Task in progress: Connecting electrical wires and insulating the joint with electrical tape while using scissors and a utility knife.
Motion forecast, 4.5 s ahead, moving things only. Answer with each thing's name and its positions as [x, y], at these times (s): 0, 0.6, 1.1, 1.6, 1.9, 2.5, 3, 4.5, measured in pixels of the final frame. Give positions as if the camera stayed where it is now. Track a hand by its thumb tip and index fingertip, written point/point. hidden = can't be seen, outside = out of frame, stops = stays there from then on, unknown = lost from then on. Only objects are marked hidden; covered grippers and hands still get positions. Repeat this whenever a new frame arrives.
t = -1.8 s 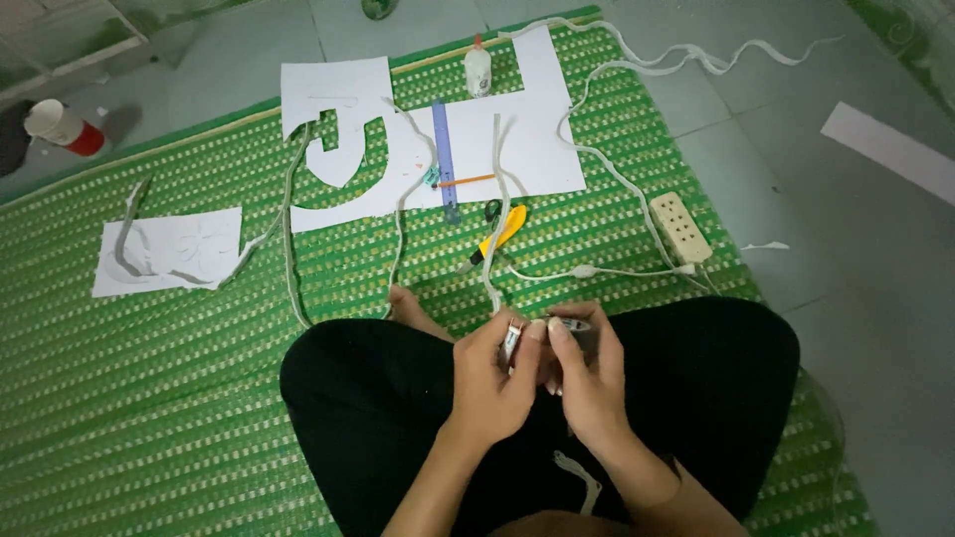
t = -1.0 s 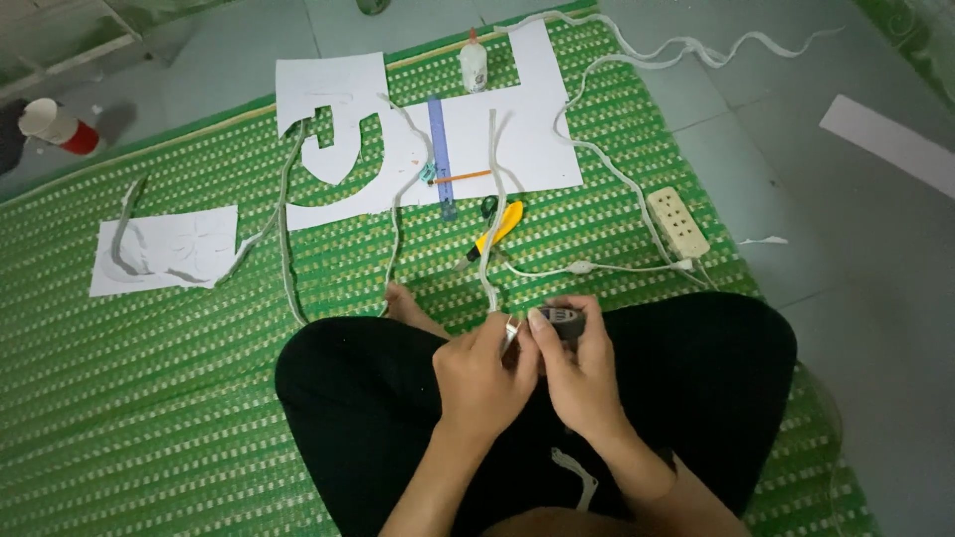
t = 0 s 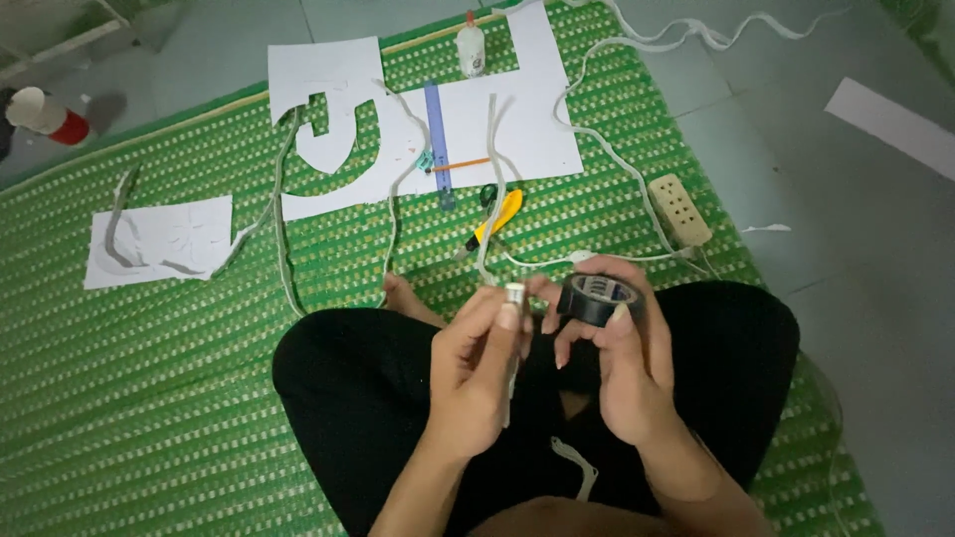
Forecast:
black electrical tape roll: [598, 298] [591, 305] [591, 305] [590, 305] [591, 305] [581, 310] [578, 309] [589, 304]
flat white electrical wire: [513, 303] [532, 306] [534, 308] [536, 309] [538, 309] [529, 305] [526, 305] [532, 314]
left hand: [513, 315]/[542, 298] [535, 322]/[551, 290] [538, 326]/[550, 289] [537, 326]/[548, 295] [528, 329]/[552, 308] [532, 314]/[544, 302] [525, 312]/[528, 306] [526, 335]/[535, 308]
right hand: [616, 304]/[583, 266] [583, 324]/[581, 278] [574, 322]/[584, 280] [568, 324]/[581, 282] [568, 324]/[583, 282] [552, 331]/[576, 289] [557, 334]/[570, 285] [577, 312]/[579, 281]

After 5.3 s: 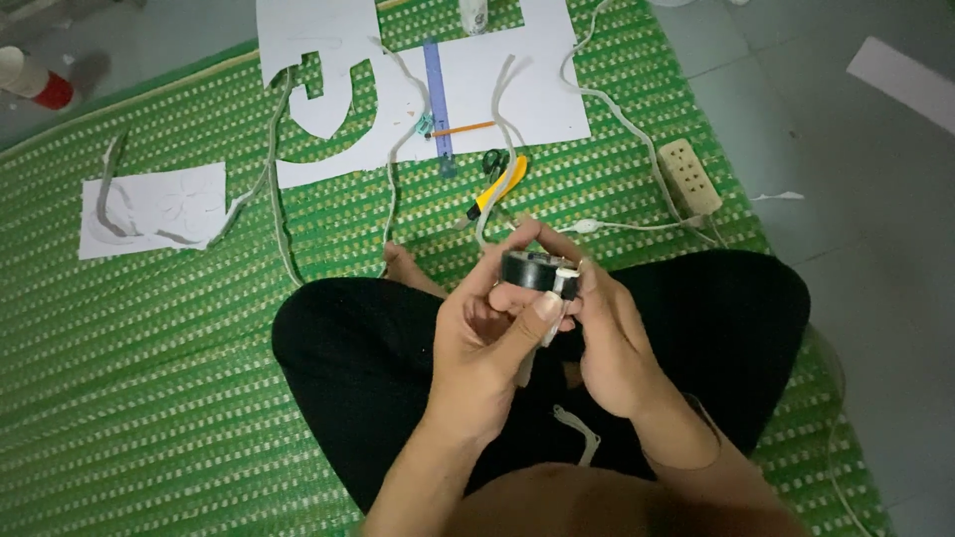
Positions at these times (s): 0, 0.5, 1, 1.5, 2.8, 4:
black electrical tape roll: [534, 270] [489, 258] [511, 259] [518, 274] [531, 294] [507, 317]
flat white electrical wire: [563, 289] [534, 271] [555, 276] [559, 306] [581, 292] [553, 331]
left hand: [553, 309]/[536, 229] [532, 292]/[483, 240] [550, 296]/[507, 247] [548, 301]/[527, 281] [550, 322]/[546, 298] [531, 351]/[512, 340]
right hand: [582, 269]/[528, 232] [545, 301]/[533, 267] [562, 295]/[541, 271] [574, 289]/[556, 295] [592, 267]/[586, 265] [557, 303]/[540, 293]

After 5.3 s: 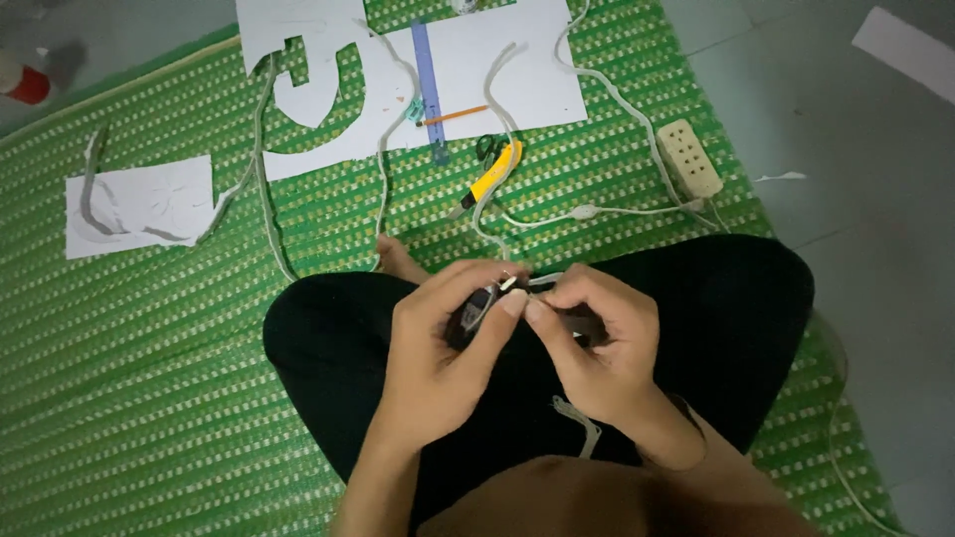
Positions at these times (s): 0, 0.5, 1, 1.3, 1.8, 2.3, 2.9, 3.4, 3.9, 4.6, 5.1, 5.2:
black electrical tape roll: [477, 310] [493, 317] [458, 313] [434, 294] [427, 199] [430, 152] stops
flat white electrical wire: [537, 283] [551, 283] [517, 286] [525, 288] [518, 225] [508, 185] [488, 167] [485, 169] [478, 174] [483, 169] stops
black-handled scissors: [491, 149] [491, 149] [491, 149] [491, 149] [491, 149] [491, 149] [517, 171] [523, 171] [528, 182] [525, 163] [562, 163] [535, 197]
yellow utility knife: [492, 175] [492, 175] [492, 175] [492, 175] [492, 175] [492, 175] [512, 186] [511, 183] [507, 188] [477, 131] stops
blue ruler: [428, 90] [428, 90] [428, 90] [428, 90] [428, 90] [428, 90] [428, 90] [428, 90] [445, 87] [434, 32] outside outside
orange pencil: [455, 115] [455, 115] [455, 115] [455, 115] [455, 115] [455, 115] [455, 115] [455, 115] [455, 115] [464, 23] [455, 14] [455, 14]
left hand: [516, 305]/[523, 274] [524, 333]/[518, 255] [493, 319]/[504, 278] [467, 281]/[478, 255] [461, 188]/[468, 163] [456, 156]/[468, 137] [447, 159]/[462, 134] [444, 162]/[459, 137] [440, 160]/[458, 142] [443, 167]/[456, 133] [444, 172]/[458, 135] [442, 175]/[458, 137]
right hand: [533, 308]/[546, 320] [552, 303]/[567, 306] [512, 296]/[520, 295] [524, 302]/[490, 290] unknown

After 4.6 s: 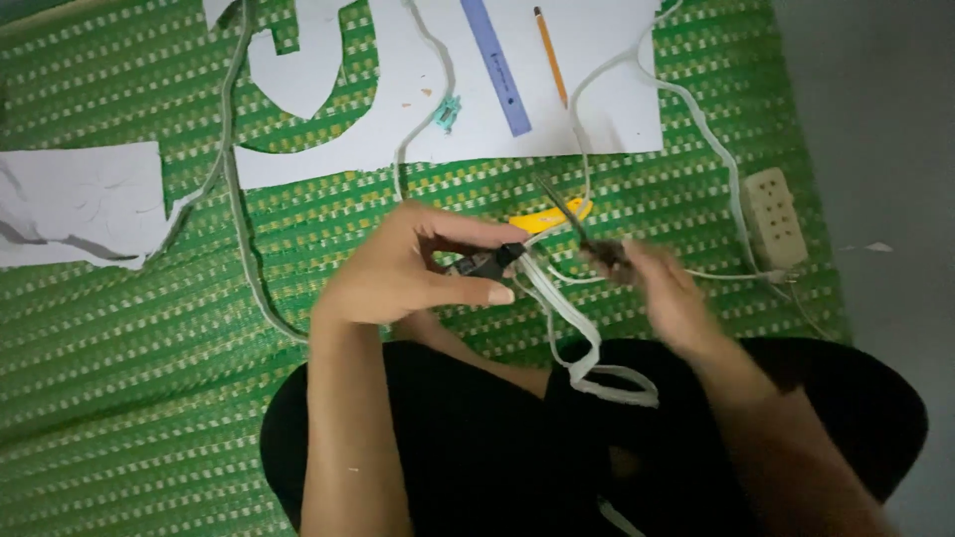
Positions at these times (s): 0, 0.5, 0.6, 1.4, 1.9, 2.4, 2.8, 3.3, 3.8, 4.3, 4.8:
black electrical tape roll: [477, 265] [487, 273] [489, 277] [490, 293] [489, 296] [488, 296] [490, 293] [487, 290] [486, 304] stops
flat white electrical wire: [564, 309] [570, 319] [572, 322] [552, 321] [547, 322] stops
black-handled scissors: [585, 239] [697, 349] [654, 392] [566, 357] stops
blue ruler: [494, 57] [508, 99] stops
orange pencil: [551, 57] [564, 104] stops
left hand: [506, 298]/[517, 231] [509, 309]/[524, 242] [505, 311]/[528, 251] [507, 331]/[535, 261] [505, 335]/[537, 256] [503, 331]/[497, 262] [499, 322]/[508, 271] [502, 328]/[524, 263] [496, 352]/[531, 275] [493, 355]/[527, 281] [492, 355]/[529, 284]
right hand: [623, 240]/[600, 269] [698, 412]/[659, 389] [683, 423]/[625, 415] [578, 399]/[584, 419] [572, 389]/[582, 410] [576, 389]/[575, 403] [579, 385]/[579, 401] [575, 384]/[581, 402] [573, 382]/[574, 411] [568, 387]/[574, 416] [573, 390]/[567, 410]

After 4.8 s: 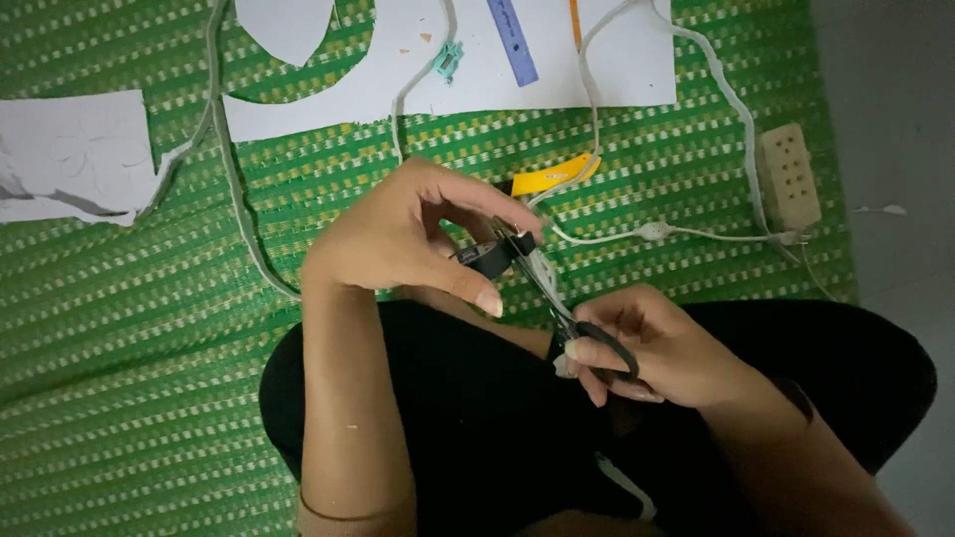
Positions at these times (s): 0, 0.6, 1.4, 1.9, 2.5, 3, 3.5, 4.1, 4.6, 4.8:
black electrical tape roll: [483, 260] [483, 270] [483, 274] [482, 274] [479, 274] [483, 266] [494, 266] [498, 266] stops
left hand: [492, 310]/[533, 234] [495, 320]/[538, 243] [492, 328]/[536, 248] [491, 327]/[536, 244] [491, 330]/[539, 244] [489, 320]/[523, 186] [499, 323]/[519, 241] [502, 320]/[524, 219] [505, 319]/[544, 240] [505, 318]/[547, 237]
right hand: [575, 348]/[567, 368] [567, 343]/[571, 369] [572, 347]/[585, 361] [561, 346]/[573, 361] [562, 348]/[580, 366] [564, 335]/[573, 350] [567, 336]/[587, 358] [562, 332]/[583, 355] [563, 330]/[579, 356] [561, 332]/[571, 358]

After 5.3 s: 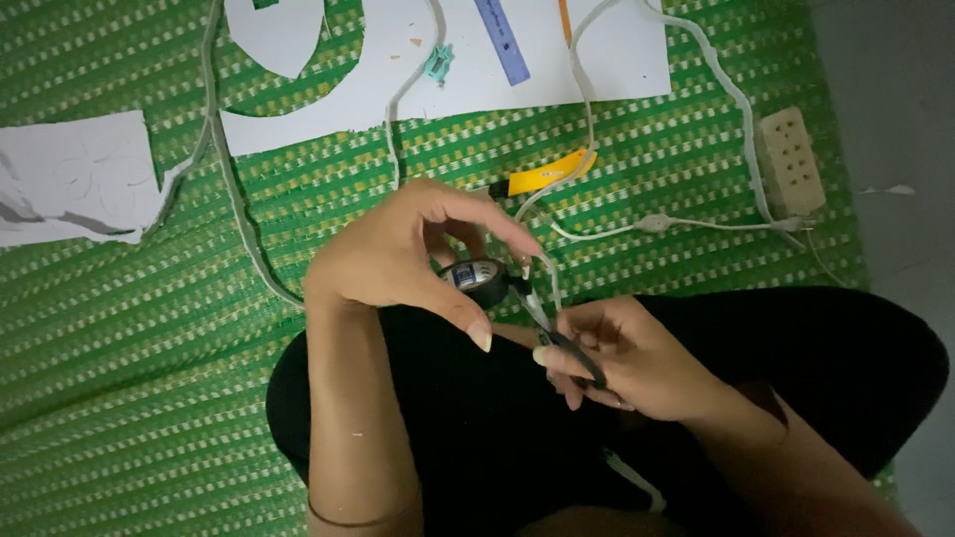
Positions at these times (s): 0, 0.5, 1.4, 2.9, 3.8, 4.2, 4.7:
black electrical tape roll: [475, 282] [473, 238] [459, 206] [436, 318] stops
flat white electrical wire: [536, 301] [536, 301] [536, 301] [554, 378] [545, 402] [552, 405] [549, 436]
black-handled scissors: [548, 327] [548, 320] [576, 350] [722, 403] [595, 259] [597, 205] [591, 216]
left hand: [485, 339]/[527, 256] [496, 268]/[511, 219] [470, 209]/[459, 194] [576, 350]/[585, 353] [533, 328]/[543, 393] [549, 347]/[549, 405] [530, 386]/[549, 369]
right hand: [547, 353]/[572, 373] [547, 344]/[570, 367] [559, 360]/[583, 393] [759, 403]/[684, 443] [591, 270]/[603, 256] [589, 220]/[596, 219] [584, 226]/[601, 220]

